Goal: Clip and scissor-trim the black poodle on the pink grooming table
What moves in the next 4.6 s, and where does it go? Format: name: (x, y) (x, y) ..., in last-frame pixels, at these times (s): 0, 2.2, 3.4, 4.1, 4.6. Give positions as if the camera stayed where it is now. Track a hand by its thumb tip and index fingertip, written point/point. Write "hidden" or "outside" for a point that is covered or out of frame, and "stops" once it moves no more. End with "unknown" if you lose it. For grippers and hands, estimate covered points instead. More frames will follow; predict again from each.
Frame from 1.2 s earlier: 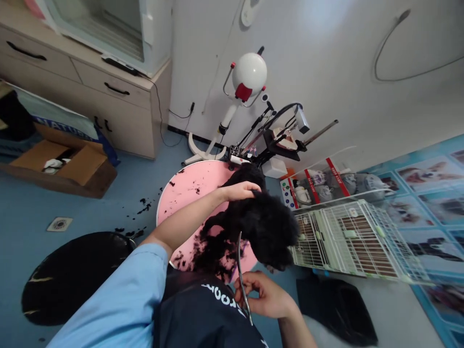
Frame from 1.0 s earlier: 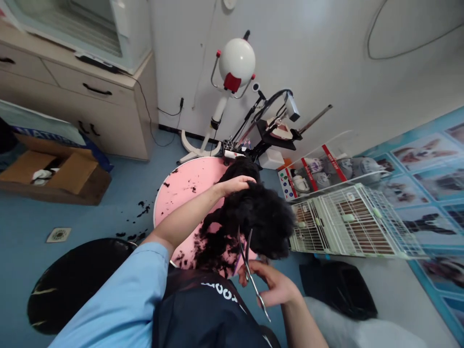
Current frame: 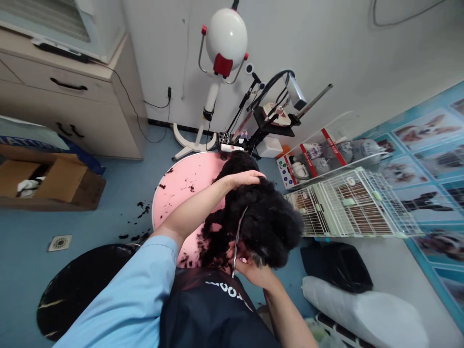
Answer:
curved steel grooming scissors: (237, 242) (259, 235) (261, 240) (249, 276) (261, 311)
left hand: (264, 184)/(265, 187) (298, 264)/(300, 282) (303, 275)/(306, 289) (218, 210)/(220, 211) (293, 261)/(291, 271)
right hand: (231, 258)/(227, 247) (270, 278)/(259, 262) (274, 279)/(268, 277) (259, 294)/(252, 286) (265, 334)/(260, 311)

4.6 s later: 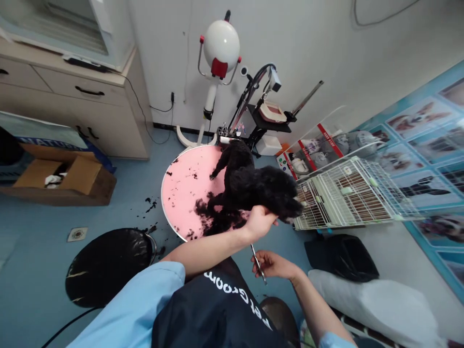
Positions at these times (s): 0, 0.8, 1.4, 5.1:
black poodle: (250, 186) (258, 191) (258, 196) (247, 193)
curved steel grooming scissors: (257, 263) (277, 222) (268, 214) (271, 252)
purple grooming comb: hidden hidden (257, 241) (277, 208)
left hand: (280, 213)/(278, 221) (270, 185)/(268, 192) (272, 188)/(272, 197) (242, 206)/(243, 205)
right hand: (261, 278)/(257, 264) (295, 233)/(276, 227) (281, 230)/(267, 221) (283, 231)/(276, 223)

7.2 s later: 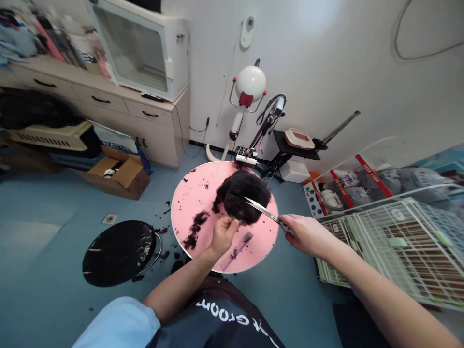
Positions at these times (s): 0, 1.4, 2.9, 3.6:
black poodle: (243, 195) (247, 193) (241, 183) (243, 184)
curved steel grooming scissors: (267, 214) (269, 218) (256, 200) (249, 194)
left hand: (239, 220)/(234, 229) (246, 217)/(237, 223) (242, 207)/(241, 217) (250, 210)/(252, 216)
right hand: (291, 232)/(280, 227) (283, 235)/(273, 230) (287, 216)/(278, 212) (281, 200)/(272, 200)

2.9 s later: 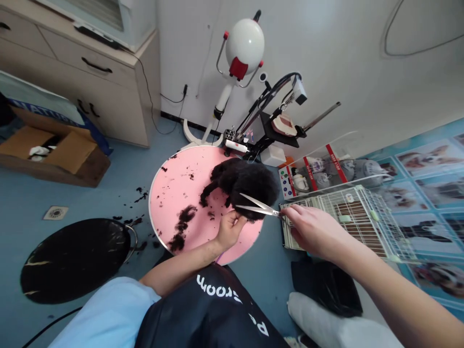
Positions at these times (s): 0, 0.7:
left hand: (247, 216)/(245, 225) (255, 218)/(257, 223)
right hand: (298, 228)/(287, 221) (302, 218)/(290, 215)

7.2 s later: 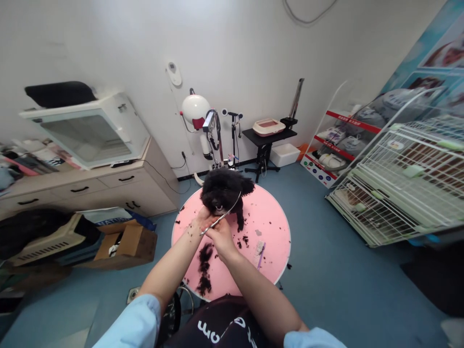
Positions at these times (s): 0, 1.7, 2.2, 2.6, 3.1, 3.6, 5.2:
curved steel grooming scissors: (223, 216) (228, 216) (228, 215) (229, 219) (229, 219) (226, 221) (225, 202)
right hand: (203, 230)/(211, 225) (214, 231)/(220, 222) (210, 232)/(219, 223) (209, 233)/(219, 224) (209, 233)/(219, 224) (205, 235)/(216, 227) (199, 211)/(206, 208)

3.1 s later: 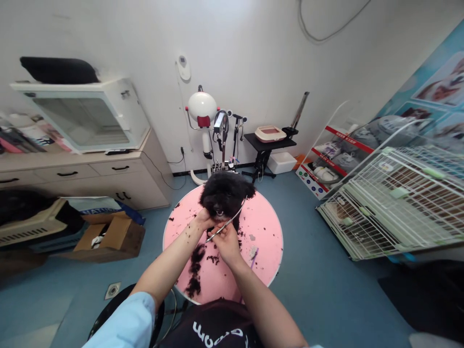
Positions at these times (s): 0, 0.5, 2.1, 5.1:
black poodle: (226, 196) (226, 196) (233, 190) (238, 186)
curved steel grooming scissors: (230, 221) (227, 223) (226, 204) (225, 196)
left hand: (218, 200)/(221, 201) (219, 204)/(221, 204) (216, 198)/(218, 205) (219, 187)/(217, 194)
right hand: (209, 233)/(219, 226) (205, 236)/(216, 229) (200, 210)/(206, 208) (205, 198)/(209, 196)

